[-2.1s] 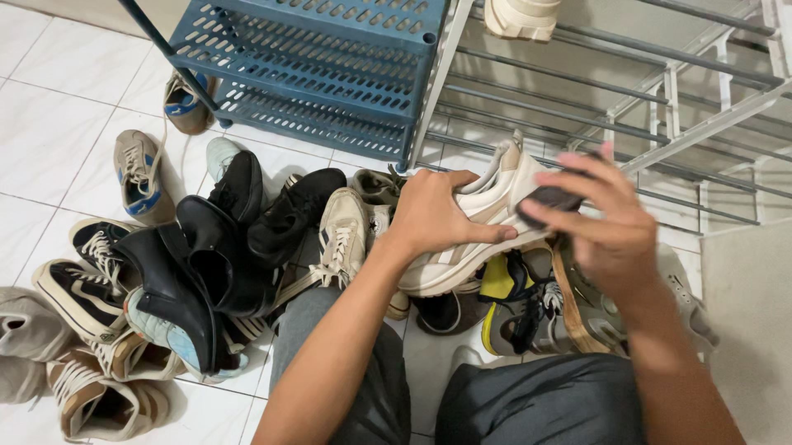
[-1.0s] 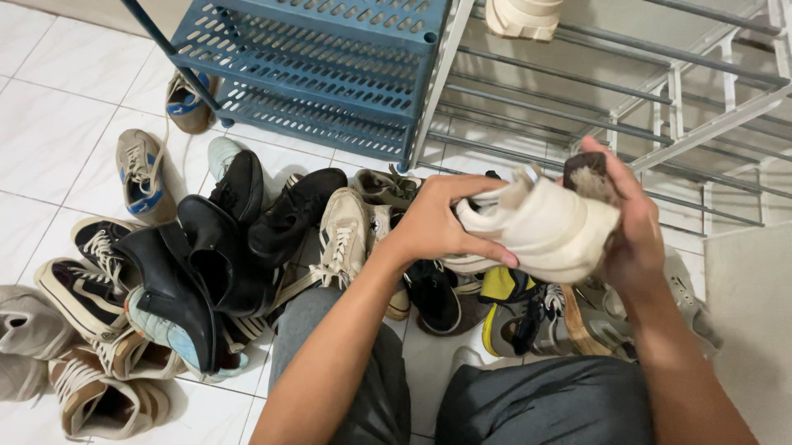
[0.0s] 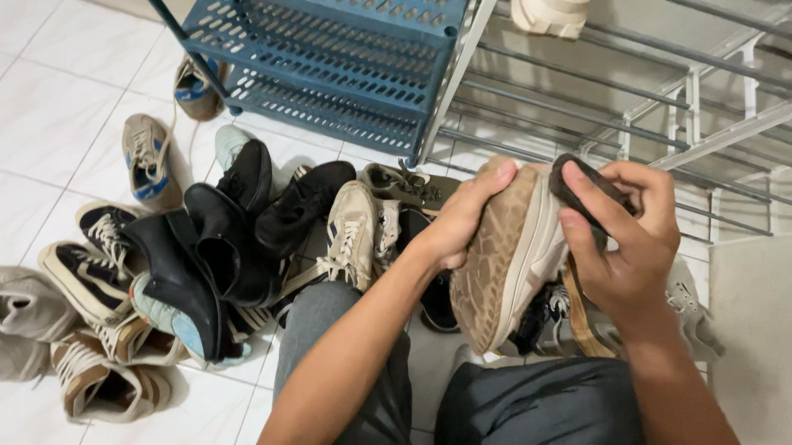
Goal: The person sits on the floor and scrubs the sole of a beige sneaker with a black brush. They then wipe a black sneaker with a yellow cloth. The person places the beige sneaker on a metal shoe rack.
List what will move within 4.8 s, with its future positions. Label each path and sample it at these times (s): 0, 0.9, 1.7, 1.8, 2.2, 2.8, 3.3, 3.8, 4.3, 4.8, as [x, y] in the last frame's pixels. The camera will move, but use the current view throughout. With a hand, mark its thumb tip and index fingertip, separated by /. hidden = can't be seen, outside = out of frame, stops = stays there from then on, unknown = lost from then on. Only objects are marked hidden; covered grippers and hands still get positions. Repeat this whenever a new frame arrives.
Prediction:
beige sneaker with tan stripes and brown sole: [510, 253] [507, 280] [488, 288] [486, 288] [486, 272] [503, 271] [516, 272] [520, 269] [539, 250] [537, 250]
black shoe brush: [587, 192] [554, 190] [569, 216] [546, 244] [524, 253] [583, 219] [585, 217] [590, 222] [594, 265] [586, 266]
left hand: [509, 162]/[542, 174] [508, 172]/[521, 183] [522, 186]/[539, 213] [522, 185]/[533, 215] [511, 168]/[526, 194] [536, 228]/[539, 205] [536, 258]/[546, 208] [534, 262]/[546, 207] [541, 296]/[546, 205] [538, 295]/[537, 212]
right hand: [564, 213]/[567, 178] [534, 192]/[542, 150] [547, 226]/[537, 198] [518, 254]/[501, 241] [501, 259]/[481, 257] [573, 221]/[571, 185] [585, 211]/[579, 180] [584, 234]/[580, 202] [575, 273]/[577, 239] [565, 271]/[564, 244]

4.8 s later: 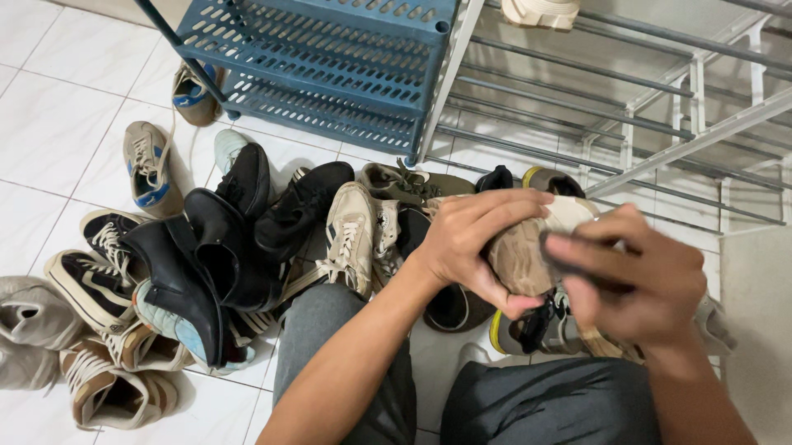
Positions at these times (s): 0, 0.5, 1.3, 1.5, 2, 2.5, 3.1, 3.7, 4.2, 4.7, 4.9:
beige sneaker with tan stripes and brown sole: [535, 247] [541, 266] [508, 284] [505, 287] [504, 279] [499, 245] [495, 237] [496, 241] [491, 241] [483, 220] [471, 206]
black shoe brush: [584, 262] [598, 243] [590, 234] [577, 219] [544, 221] [524, 270] [527, 275] [529, 270] [524, 228] [529, 302] [532, 306]
left hand: [537, 293]/[534, 209] [520, 324]/[536, 182] [530, 198]/[534, 220] [521, 190]/[527, 223] [512, 173]/[513, 181] [484, 145]/[483, 159] [479, 131]/[475, 150] [481, 136]/[476, 159] [476, 133]/[473, 150] [449, 120]/[472, 139] [420, 106]/[456, 122]
right hand: [563, 268]/[561, 240] [585, 258]/[574, 216] [564, 241]/[559, 205] [557, 225]/[556, 187] [523, 232]/[517, 192] [510, 291]/[487, 263] [510, 299]/[483, 261] [508, 289]/[486, 252] [500, 244]/[490, 211] [522, 333]/[487, 292] [531, 335]/[492, 296]

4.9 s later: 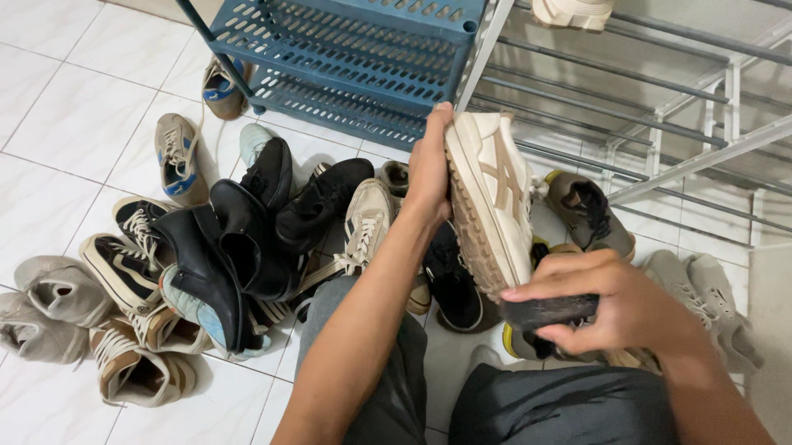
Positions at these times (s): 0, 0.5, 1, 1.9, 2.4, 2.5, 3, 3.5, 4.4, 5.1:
beige sneaker with tan stripes and brown sole: [490, 208] [507, 243] [504, 222] [464, 154] [530, 158] [548, 180] [522, 216] [504, 195] [548, 250] [542, 252]
black shoe brush: [549, 309] [542, 238] [545, 266] [583, 217] [679, 194] [686, 195] [653, 204] [610, 194] [640, 204] [655, 175]
left hand: [444, 108]/[479, 125] [493, 136]/[485, 152] [466, 122]/[472, 142] [366, 122]/[412, 88] [468, 113]/[402, 93] [535, 199]/[491, 104] [540, 266]/[541, 175] [535, 245]/[531, 155] [515, 229]/[556, 187] [546, 264]/[577, 153]
right hand: [548, 339]/[509, 297] [521, 252]/[518, 204] [527, 290]/[508, 246] [551, 228]/[558, 206] [602, 207]/[636, 196] [600, 204]/[655, 189] [655, 190]/[640, 181] [592, 187]/[610, 137] [586, 222]/[637, 150] [654, 185]/[655, 142]

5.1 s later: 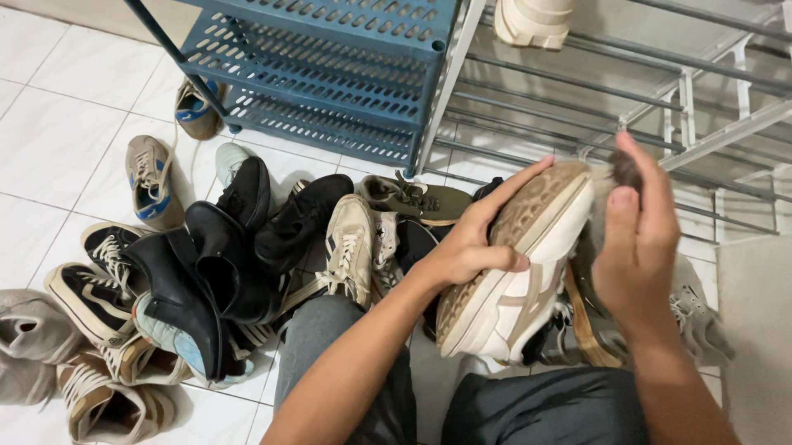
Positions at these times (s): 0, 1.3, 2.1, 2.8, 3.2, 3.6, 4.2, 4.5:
beige sneaker with tan stripes and brown sole: [517, 262] [537, 274] [534, 238] [531, 237] [527, 220] [525, 214] [523, 271] [503, 261]
black shoe brush: [619, 183] [616, 206] [618, 225] [572, 265] [552, 256] [589, 202] [602, 185] [583, 205]
left hand: [521, 273]/[546, 164] [512, 306]/[550, 194] [501, 281]/[529, 181] [508, 281]/[539, 183] [517, 261]/[525, 164] [541, 251]/[502, 138] [505, 193]/[546, 200] [509, 189]/[529, 182]
right hand: [618, 193]/[617, 151] [630, 217]/[598, 168] [610, 227]/[610, 180] [552, 283]/[545, 245] [529, 259]/[524, 223] [541, 215]/[601, 152] [605, 192]/[601, 151] [568, 205]/[571, 164]

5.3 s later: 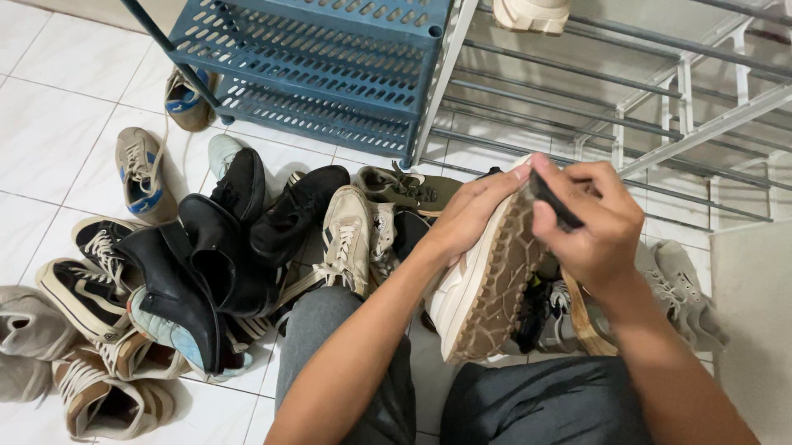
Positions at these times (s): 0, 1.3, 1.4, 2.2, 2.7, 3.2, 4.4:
beige sneaker with tan stripes and brown sole: [489, 266] [486, 243] [491, 235] [488, 250] [488, 245] stops
black shoe brush: [554, 200] [545, 215] [512, 256] [581, 219] [577, 210] [551, 238] [543, 241]
left hand: [514, 173]/[531, 184] [497, 156]/[516, 171] [490, 150]/[516, 166] [503, 177]/[527, 194] [492, 170]/[526, 184] [491, 169]/[524, 182] [467, 149]/[513, 162]
right hand: [541, 203]/[542, 165] [526, 215]/[528, 176] [498, 250]/[486, 231] [567, 217]/[563, 177] [567, 212]/[567, 177] [531, 234]/[528, 206] [521, 240]/[508, 234]

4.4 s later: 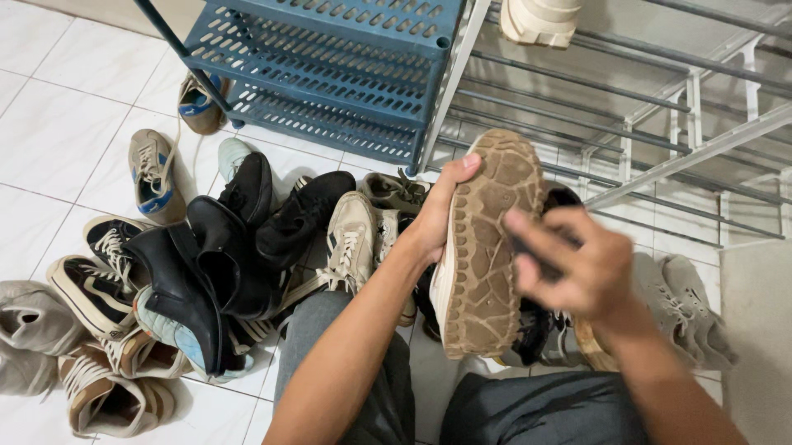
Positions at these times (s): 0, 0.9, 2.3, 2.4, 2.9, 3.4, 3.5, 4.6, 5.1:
beige sneaker with tan stripes and brown sole: [488, 245] [487, 251] [457, 182] [455, 182] [469, 213] [500, 257] [491, 249] [492, 262] [482, 235]
black shoe brush: [542, 247] [502, 300] [517, 285] [523, 273] [540, 252] [591, 203] [569, 229] [583, 231] [502, 289]
left hand: [468, 155]/[514, 170] [484, 160]/[519, 180] [370, 125]/[426, 104] [369, 127]/[427, 108] [418, 131]/[477, 130] [485, 169]/[532, 183] [472, 160]/[523, 172] [491, 178]/[534, 193] [457, 150]/[509, 164]
right hand: [520, 246]/[507, 239] [495, 303]/[470, 283] [506, 299]/[492, 268] [496, 283]/[489, 252] [523, 258]/[512, 221] [579, 205]/[589, 168] [549, 230]/[545, 197] [565, 230]/[562, 194] [490, 295]/[469, 273]

